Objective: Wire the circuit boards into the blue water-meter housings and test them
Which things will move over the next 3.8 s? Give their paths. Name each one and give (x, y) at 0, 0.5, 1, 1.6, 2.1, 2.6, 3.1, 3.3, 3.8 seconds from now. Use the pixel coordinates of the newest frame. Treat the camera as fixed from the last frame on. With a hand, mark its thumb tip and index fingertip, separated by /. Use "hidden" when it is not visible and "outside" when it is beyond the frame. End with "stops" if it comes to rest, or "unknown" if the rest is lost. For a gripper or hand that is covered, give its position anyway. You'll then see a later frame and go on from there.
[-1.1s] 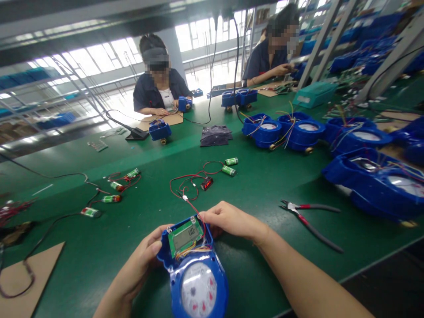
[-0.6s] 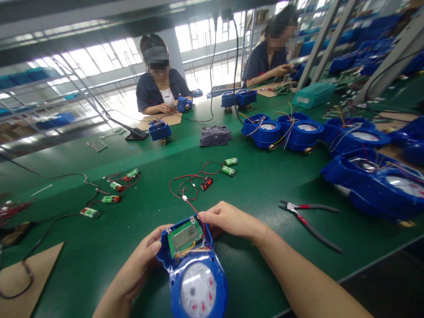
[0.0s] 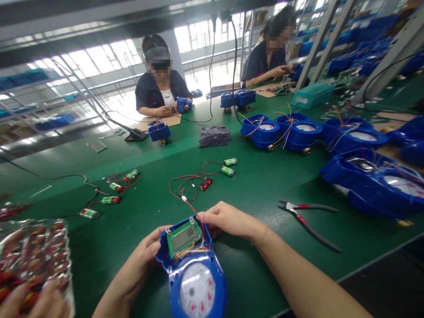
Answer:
blue water-meter housing with circuit board: (193, 268) (192, 268) (193, 268) (192, 267) (193, 267) (192, 267) (191, 268) (190, 268) (184, 256)
left hand: (164, 237)/(177, 227) (164, 239)/(176, 227) (164, 238)/(177, 226) (163, 240)/(177, 227) (163, 240)/(177, 227) (165, 239)/(178, 226) (164, 239)/(176, 226) (162, 236)/(174, 223) (159, 224)/(172, 217)
right hand: (194, 215)/(202, 233) (194, 215)/(200, 233) (194, 215)/(200, 233) (194, 214)/(201, 233) (195, 214)/(202, 234) (194, 214)/(201, 233) (194, 213)/(203, 233) (192, 214)/(202, 232) (189, 204)/(200, 224)

